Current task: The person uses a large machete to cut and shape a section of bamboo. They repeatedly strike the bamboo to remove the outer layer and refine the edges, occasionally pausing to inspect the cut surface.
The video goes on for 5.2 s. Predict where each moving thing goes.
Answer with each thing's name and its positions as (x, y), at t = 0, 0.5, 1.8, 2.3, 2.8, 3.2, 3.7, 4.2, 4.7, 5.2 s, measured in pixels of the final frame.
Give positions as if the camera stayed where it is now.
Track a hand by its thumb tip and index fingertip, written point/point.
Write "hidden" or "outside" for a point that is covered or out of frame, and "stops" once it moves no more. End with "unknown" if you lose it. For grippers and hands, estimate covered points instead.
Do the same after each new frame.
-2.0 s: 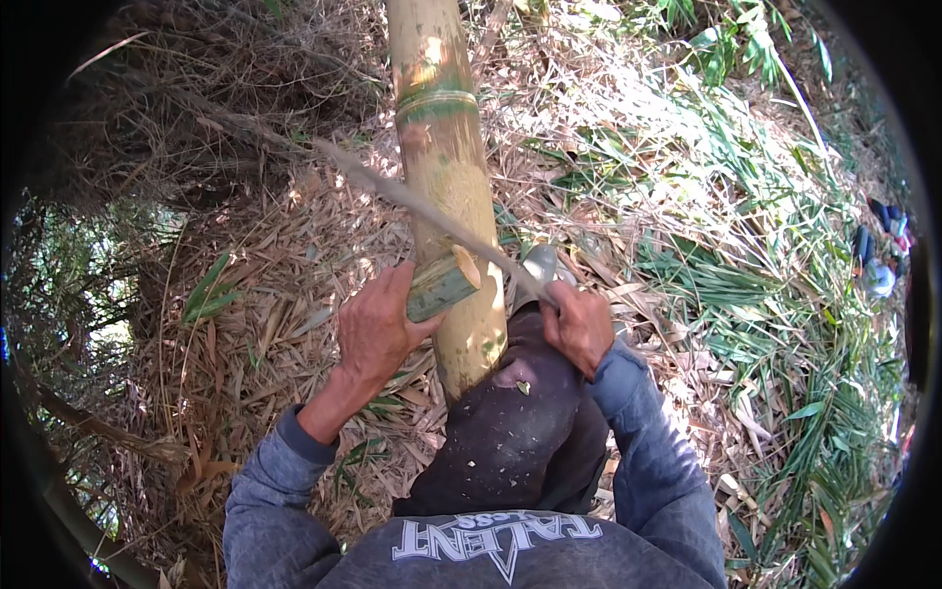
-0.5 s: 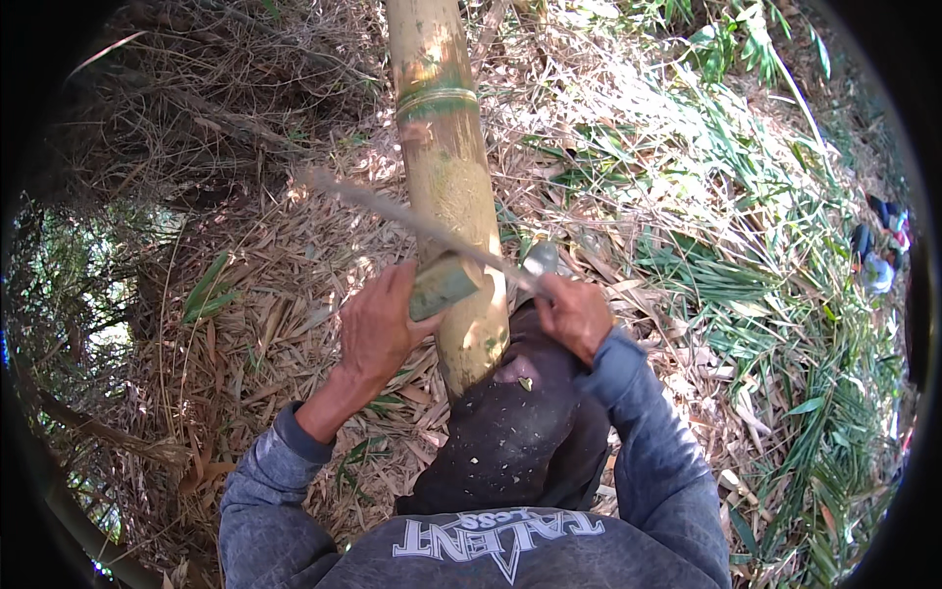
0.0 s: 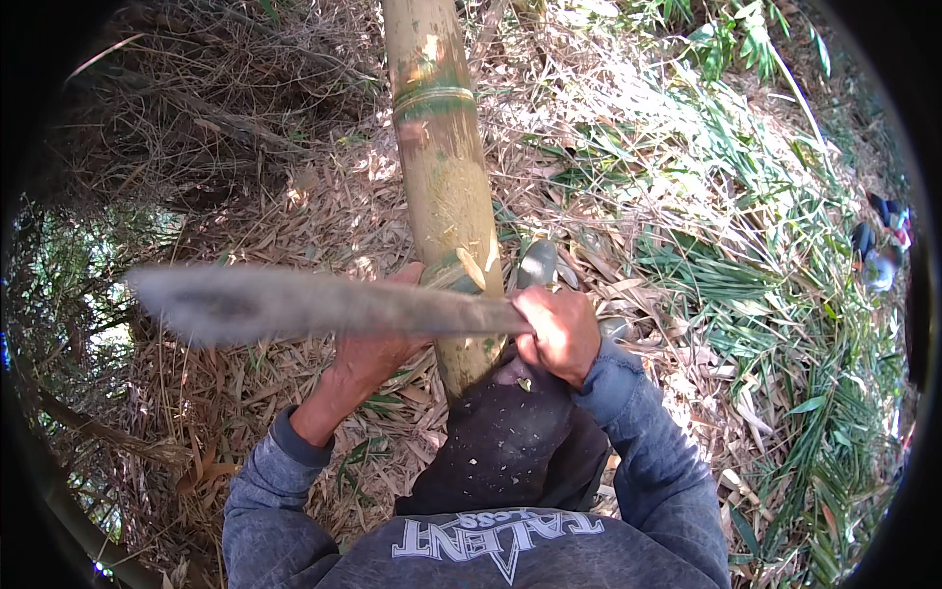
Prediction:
large machete with wooden handle: (383, 308) (384, 318) (453, 225) (399, 277) (433, 231) (452, 223) (373, 315) (443, 231) (498, 170) (606, 266)
short green bamboo section: (445, 277) (445, 279) (443, 291) (440, 300) (441, 290) (443, 291) (443, 279) (440, 290) (423, 295) (508, 411)
left hand: (444, 327)/(425, 274) (437, 327)/(422, 279) (445, 319)/(424, 271) (444, 317)/(429, 269) (446, 319)/(423, 273) (449, 322)/(421, 270) (449, 315)/(421, 272) (451, 314)/(418, 267) (447, 318)/(420, 280) (520, 431)/(508, 372)
right hand: (518, 328)/(519, 306) (518, 316)/(520, 303) (541, 310)/(549, 298) (523, 318)/(527, 303) (532, 308)/(537, 293) (544, 304)/(553, 297) (512, 322)/(514, 299) (530, 303)/(537, 293) (543, 302)/(547, 309) (539, 419)/(541, 376)

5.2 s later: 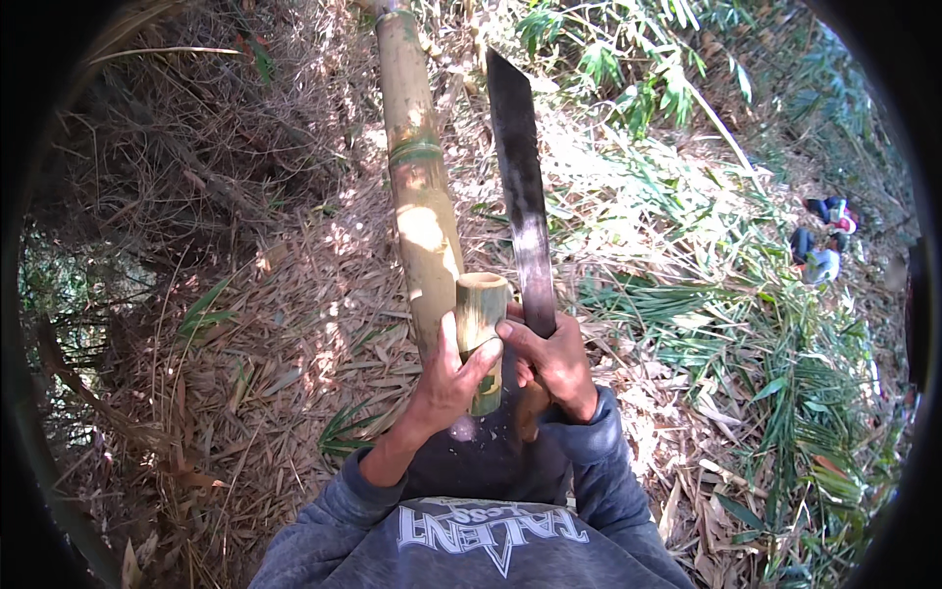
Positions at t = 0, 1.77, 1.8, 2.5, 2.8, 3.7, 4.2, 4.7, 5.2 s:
large machete with wooden handle: (527, 221) (423, 437) (422, 440) (637, 310) (503, 358) (612, 378) (431, 450) (420, 422) (489, 396)
short green bamboo section: (480, 336) (467, 435) (467, 436) (436, 487) (471, 506) (459, 551) (466, 503) (452, 510) (460, 513)
left hand: (490, 345)/(476, 314) (504, 455)/(469, 426) (504, 454)/(467, 425) (483, 506)/(462, 452) (497, 507)/(506, 447) (494, 562)/(487, 503) (489, 507)/(495, 461) (482, 524)/(477, 467) (484, 523)/(490, 453)
right hand: (502, 327)/(500, 312) (559, 487)/(568, 468) (559, 488)/(568, 469) (652, 404)/(655, 407) (610, 461)/(616, 445) (623, 425)/(626, 425) (567, 502)/(581, 494) (573, 462)/(580, 448) (581, 485)/(584, 478)

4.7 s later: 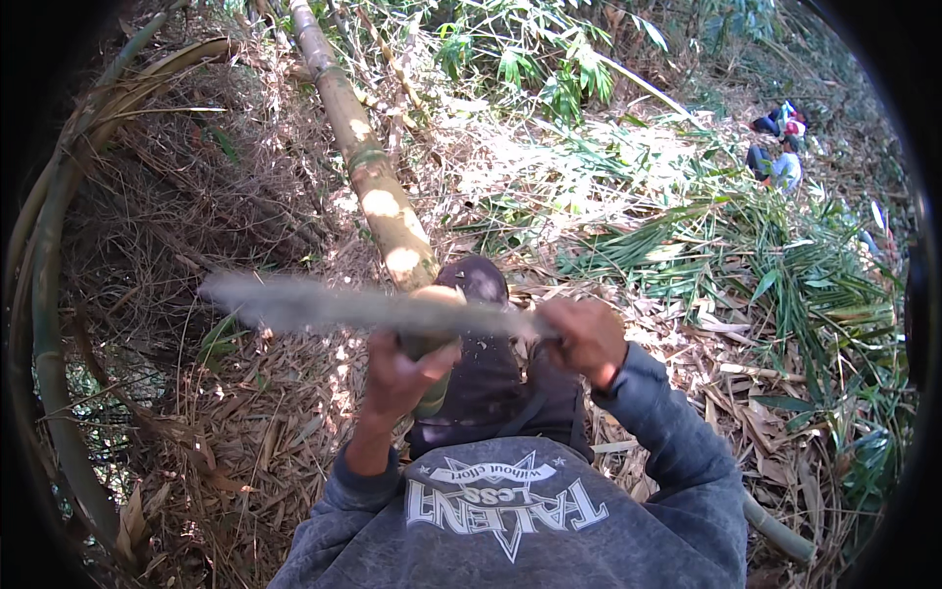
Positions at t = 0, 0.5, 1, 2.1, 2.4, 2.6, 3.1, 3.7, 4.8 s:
large machete with wooden handle: (405, 312) (447, 262) (401, 316) (574, 265) (559, 283) (432, 279) (410, 320) (532, 245) (555, 282)
short green bamboo section: (431, 346) (438, 344) (440, 311) (409, 356) (438, 344) (435, 343) (453, 318) (450, 344) (437, 343)
left hand: (460, 349)/(444, 303) (452, 327)/(453, 291) (465, 341)/(446, 298) (454, 369)/(441, 307) (450, 326)/(457, 293) (458, 327)/(455, 295) (475, 348)/(462, 309) (468, 331)/(469, 296) (459, 336)/(458, 298)
right hand: (549, 324)/(549, 305) (560, 334)/(559, 324) (535, 354)/(538, 334) (595, 327)/(597, 323) (583, 333)/(583, 332) (555, 343)/(557, 329) (544, 360)/(546, 338) (579, 339)/(581, 340) (586, 345)/(589, 351)

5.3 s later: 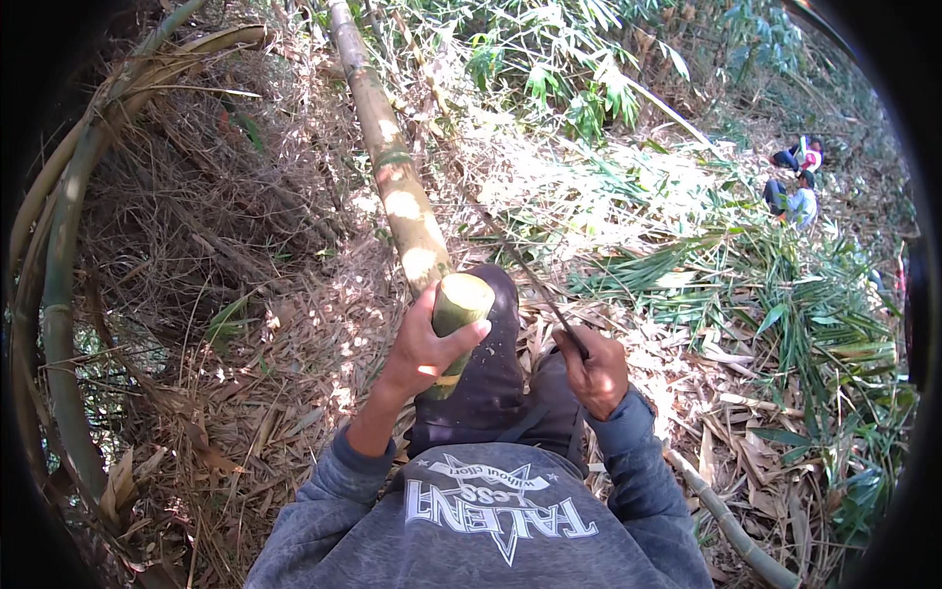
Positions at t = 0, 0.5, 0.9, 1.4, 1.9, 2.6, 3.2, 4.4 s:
large machete with wooden handle: (530, 275) (422, 318) (478, 329) (478, 274) (443, 333) (437, 333) (589, 294) (604, 275)
short green bamboo section: (455, 330) (466, 321) (476, 342) (467, 328) (476, 342) (492, 334) (488, 327) (530, 290)
left hand: (485, 324)/(472, 296) (489, 347)/(473, 316) (491, 356)/(472, 322) (498, 355)/(481, 307) (497, 398)/(491, 341) (506, 375)/(505, 333) (494, 315)/(492, 279) (550, 275)/(525, 232)
right hand: (560, 339)/(563, 340) (547, 366)/(549, 344) (574, 354)/(571, 342) (577, 355)/(578, 340) (564, 352)/(564, 337) (560, 364)/(561, 343) (587, 357)/(580, 368) (565, 333)/(553, 320)

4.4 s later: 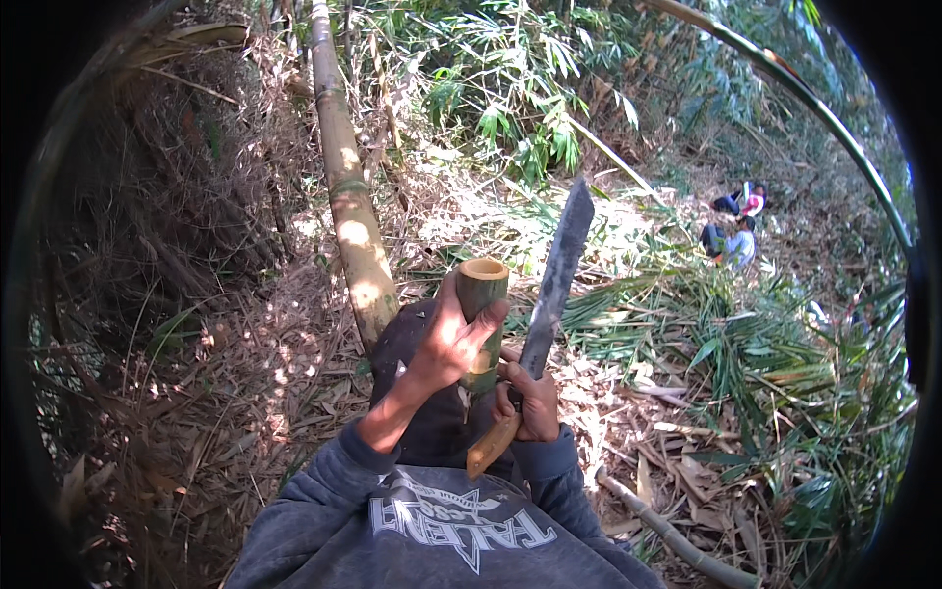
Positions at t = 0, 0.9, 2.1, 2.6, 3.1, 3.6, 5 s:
large machete with wooden handle: (548, 312) (572, 274) (473, 306) (588, 325) (449, 337) (580, 298) (569, 316)
short green bamboo section: (480, 324) (481, 300) (489, 341) (455, 313) (488, 328) (463, 334) (501, 321)
left hand: (501, 310)/(479, 270) (504, 333)/(487, 277) (500, 351)/(495, 316) (485, 345)/(471, 290) (493, 372)/(494, 327) (482, 373)/(474, 318) (497, 281)/(495, 252)
right hand: (510, 364)/(497, 353) (590, 353)/(559, 360) (533, 369)/(554, 365) (604, 380)/(600, 376) (539, 385)/(560, 367) (596, 360)/(586, 375) (536, 370)/(511, 370)

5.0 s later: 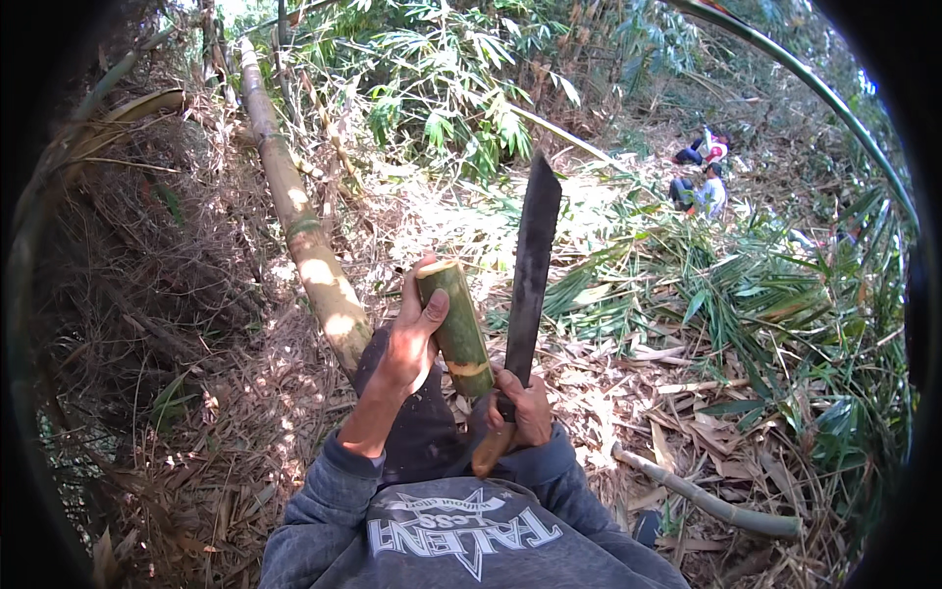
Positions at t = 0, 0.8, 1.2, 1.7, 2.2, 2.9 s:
large machete with wooden handle: (525, 306) (542, 328) (513, 310) (476, 256) (364, 312) (412, 288)
short green bamboo section: (456, 327) (497, 326) (479, 323) (396, 304) (407, 307) (410, 325)
left hand: (437, 290)/(435, 262) (493, 322)/(469, 259) (494, 342)/(479, 277) (437, 327)/(396, 281) (428, 334)/(407, 293) (436, 342)/(421, 309)
right hand: (504, 367)/(482, 372) (541, 356)/(503, 361) (515, 343)/(476, 353) (514, 327)/(493, 339) (455, 354)/(479, 337) (493, 347)/(504, 345)

